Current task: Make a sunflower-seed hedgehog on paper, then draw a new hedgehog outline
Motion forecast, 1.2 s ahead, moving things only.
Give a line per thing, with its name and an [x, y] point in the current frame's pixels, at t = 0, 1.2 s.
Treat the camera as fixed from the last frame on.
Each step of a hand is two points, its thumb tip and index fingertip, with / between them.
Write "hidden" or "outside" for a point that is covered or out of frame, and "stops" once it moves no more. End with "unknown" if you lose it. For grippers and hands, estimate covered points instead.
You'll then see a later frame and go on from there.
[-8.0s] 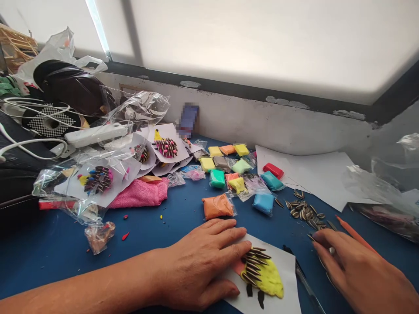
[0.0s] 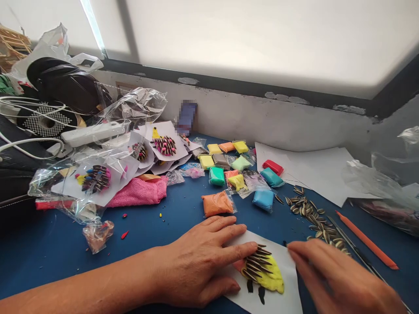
right hand: [299, 253]/[288, 242] [312, 238]/[302, 232]

